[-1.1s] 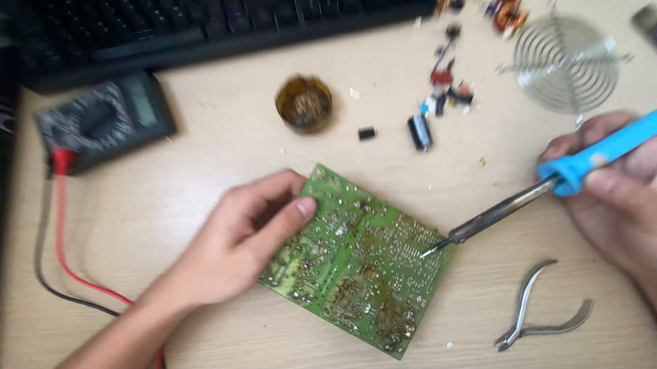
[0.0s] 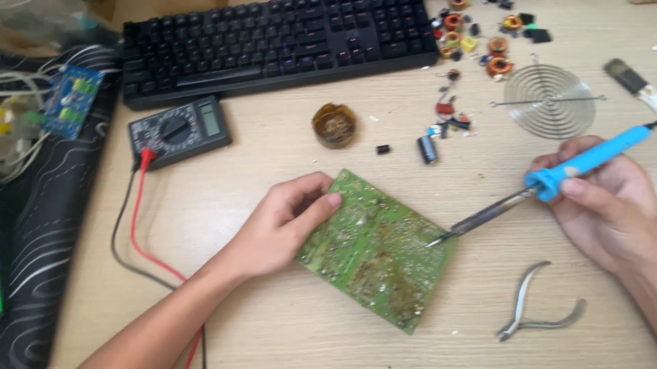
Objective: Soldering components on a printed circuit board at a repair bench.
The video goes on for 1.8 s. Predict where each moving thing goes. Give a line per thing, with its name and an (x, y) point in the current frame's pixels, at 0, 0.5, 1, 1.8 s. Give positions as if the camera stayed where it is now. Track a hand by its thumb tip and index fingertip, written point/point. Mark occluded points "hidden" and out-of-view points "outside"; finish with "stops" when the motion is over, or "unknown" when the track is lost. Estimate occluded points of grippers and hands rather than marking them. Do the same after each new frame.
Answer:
blue-handled soldering iron: (544, 186) (554, 176) (561, 171) (533, 172)
left hand: (340, 196)/(321, 218) (334, 195)/(318, 217) (335, 196)/(321, 216) (343, 198)/(342, 198)

